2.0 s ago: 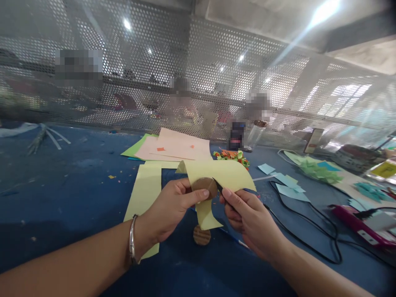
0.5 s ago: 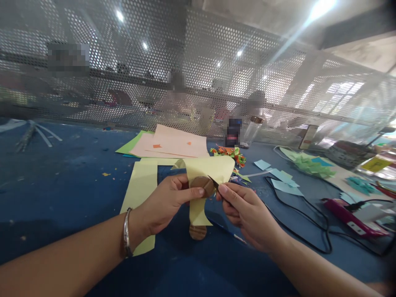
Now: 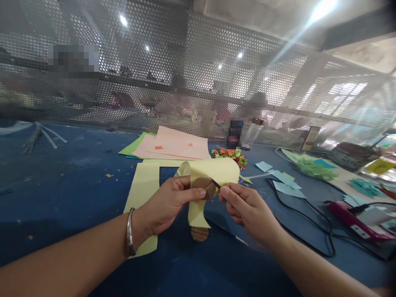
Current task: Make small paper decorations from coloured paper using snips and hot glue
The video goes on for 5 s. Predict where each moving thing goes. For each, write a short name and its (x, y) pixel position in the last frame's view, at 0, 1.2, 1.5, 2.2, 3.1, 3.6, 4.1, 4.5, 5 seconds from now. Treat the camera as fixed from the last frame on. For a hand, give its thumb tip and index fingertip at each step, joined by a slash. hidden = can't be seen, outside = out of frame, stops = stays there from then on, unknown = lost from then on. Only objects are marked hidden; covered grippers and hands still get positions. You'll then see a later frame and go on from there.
small metal thread snips: (220, 188) (215, 183) (211, 179) (216, 182) (219, 186) stops
creased brown cardboard disc: (203, 189) (196, 183) (188, 175) (199, 187) (204, 187) (203, 189) stops
yellow paper sheet with scalloped cut edge: (212, 170) (206, 166) (200, 158) (206, 165) (212, 168) (212, 168) (213, 169) stops
left hand: (211, 192)/(216, 185) (205, 187)/(207, 179) (197, 177)/(200, 171) (210, 188)/(212, 182) (212, 189)/(215, 180) (211, 191)/(215, 186) (211, 192)/(210, 187) (211, 193)/(214, 181) (211, 193)/(211, 184)
right hand: (222, 187)/(223, 203) (217, 182)/(224, 198) (213, 177)/(217, 192) (217, 185)/(216, 191) (221, 185)/(223, 199) (221, 187)/(224, 200) (220, 189)/(222, 201) stops

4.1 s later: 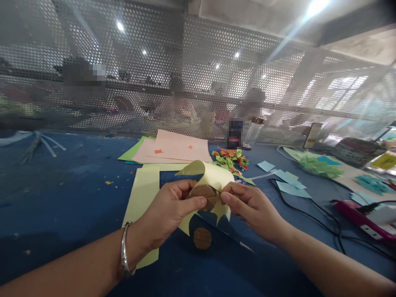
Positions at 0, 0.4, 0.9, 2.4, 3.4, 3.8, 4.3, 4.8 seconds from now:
small metal thread snips: (220, 193) (221, 193) (221, 194) (224, 194) (224, 198) (223, 200) (222, 202) (221, 205)
creased brown cardboard disc: (204, 196) (203, 197) (203, 198) (205, 199) (205, 203) (204, 208) (203, 210) (203, 212)
yellow paper sheet with scalloped cut edge: (213, 175) (213, 177) (215, 177) (216, 178) (217, 186) (217, 189) stops
left hand: (212, 200)/(211, 193) (212, 201)/(215, 187) (212, 201)/(212, 190) (211, 204)/(216, 198) (211, 209)/(212, 205) (210, 214)/(215, 211) (209, 217)/(216, 214) (205, 220)/(213, 218)
right hand: (222, 195)/(224, 207) (221, 196)/(224, 206) (221, 197)/(225, 206) (222, 198)/(226, 207) (222, 201)/(228, 209) (222, 205)/(226, 212) (220, 206)/(226, 214) (219, 208)/(226, 216)

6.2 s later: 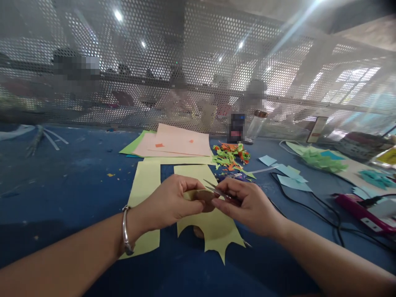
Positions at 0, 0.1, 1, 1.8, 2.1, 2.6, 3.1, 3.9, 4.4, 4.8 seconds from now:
small metal thread snips: (222, 193) (224, 191) (224, 180) (223, 181) (224, 177) (229, 185) (219, 181) stops
creased brown cardboard disc: (204, 200) (205, 197) (208, 184) (207, 184) (205, 185) (207, 190) (200, 182) (206, 187) stops
small yellow paper offcut: hidden hidden (190, 170) (188, 168) (189, 166) (202, 166) (198, 158) (200, 164) (207, 162) (208, 164)
left hand: (211, 208)/(214, 204) (212, 202)/(213, 194) (214, 187)/(210, 188) (214, 192)/(212, 191) (213, 190)/(208, 191) (218, 190)/(213, 187) (212, 182)/(209, 179) (215, 189)/(207, 188) (212, 188)/(208, 185) (214, 188)/(212, 185)
right hand: (213, 202)/(217, 202) (213, 198)/(218, 199) (227, 180)/(222, 191) (224, 182)/(225, 198) (227, 177)/(226, 193) (215, 187)/(221, 193) (222, 182)/(221, 198) (224, 183)/(226, 203) (223, 183)/(230, 203) (225, 184)/(231, 203)

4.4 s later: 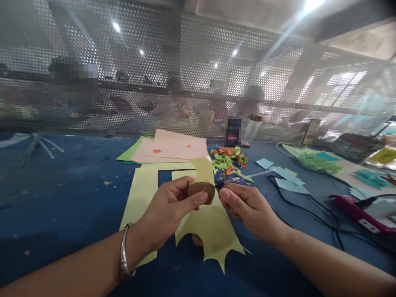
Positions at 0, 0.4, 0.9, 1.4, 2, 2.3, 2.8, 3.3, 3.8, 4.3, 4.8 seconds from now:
small metal thread snips: (218, 190) (219, 189) (220, 190) (219, 191) (219, 193) (219, 194) (218, 193) (218, 193) (216, 195) (216, 199) (222, 186)
creased brown cardboard disc: (201, 193) (203, 194) (201, 194) (200, 194) (202, 197) (203, 198) (203, 197) (202, 197) (201, 200) (200, 203) (181, 199)
small yellow paper offcut: (204, 169) (205, 171) (211, 172) (215, 177) (220, 180) (220, 182) (222, 181) (226, 187) (222, 192) (222, 193) (199, 189)
left hand: (210, 196)/(206, 192) (211, 196)/(209, 192) (211, 196)/(206, 201) (210, 196)/(208, 200) (212, 200)/(209, 205) (214, 202)/(210, 207) (211, 199)/(208, 205) (209, 200)/(206, 205) (208, 203)/(211, 203) (207, 206)/(209, 209) (189, 203)/(193, 193)
right hand: (221, 190)/(228, 210) (222, 191)/(229, 210) (221, 192)/(230, 210) (219, 192)/(230, 210) (219, 194)/(228, 211) (218, 195)/(229, 211) (218, 193)/(230, 210) (219, 195)/(223, 210) (217, 200)/(226, 211) (218, 203)/(230, 212) (222, 187)/(232, 202)

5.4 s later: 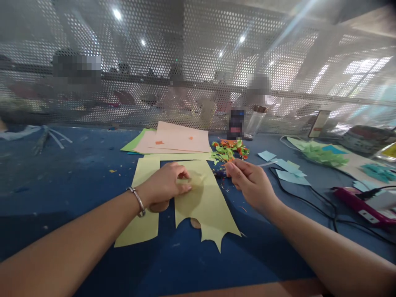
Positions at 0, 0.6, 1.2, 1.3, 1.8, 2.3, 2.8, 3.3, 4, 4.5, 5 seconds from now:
small metal thread snips: (228, 166) (226, 168) (220, 167) (220, 168) (224, 172) (220, 173) (213, 193) (214, 193) (214, 188) (225, 169) (220, 170)
yellow paper sheet with scalloped cut edge: (203, 201) (203, 201) (203, 201) (203, 201) (203, 201) (203, 201) (203, 201) (203, 201) (198, 197) (184, 172) (187, 162)
small yellow paper offcut: (197, 178) (197, 179) (195, 175) (198, 173) (208, 172) (203, 169) (204, 162) (208, 142) hidden hidden hidden
left hand: (191, 186)/(187, 180) (191, 189)/(196, 177) (192, 176)/(191, 176) (196, 174)/(194, 174) (207, 169)/(202, 169) (200, 171)/(197, 169) (200, 160)/(201, 159) (206, 146)/(207, 140) (184, 168)/(177, 163) (176, 135)/(171, 133) (174, 132)/(168, 131)
right hand: (227, 165)/(231, 179) (221, 167)/(227, 180) (215, 170)/(223, 181) (214, 171)/(223, 180) (217, 175)/(221, 179) (217, 177)/(224, 184) (214, 200)/(219, 199) (216, 200)/(222, 199) (213, 195)/(218, 196) (219, 171)/(224, 175) (213, 174)/(218, 181)

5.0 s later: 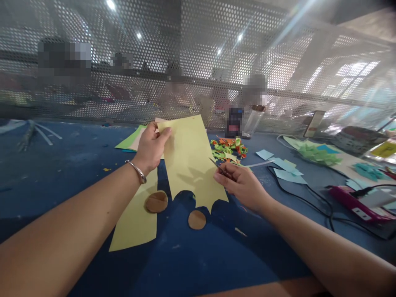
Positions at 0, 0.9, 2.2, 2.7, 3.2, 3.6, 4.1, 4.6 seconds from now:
small metal thread snips: (222, 169) (227, 165) (223, 176) (217, 178) (216, 177) (218, 176) (223, 169) hidden
yellow paper sheet with scalloped cut edge: (189, 161) hidden (136, 157) stops
pale pink paper sheet: (181, 133) (181, 133) (181, 133) (181, 133) (179, 134) (177, 121) (186, 93) (200, 75)
right hand: (214, 174)/(220, 180) (219, 168)/(224, 176) (216, 179)/(222, 184) (211, 181)/(217, 187) (211, 180)/(217, 186) (213, 179)/(218, 184) (216, 170)/(222, 176) unknown

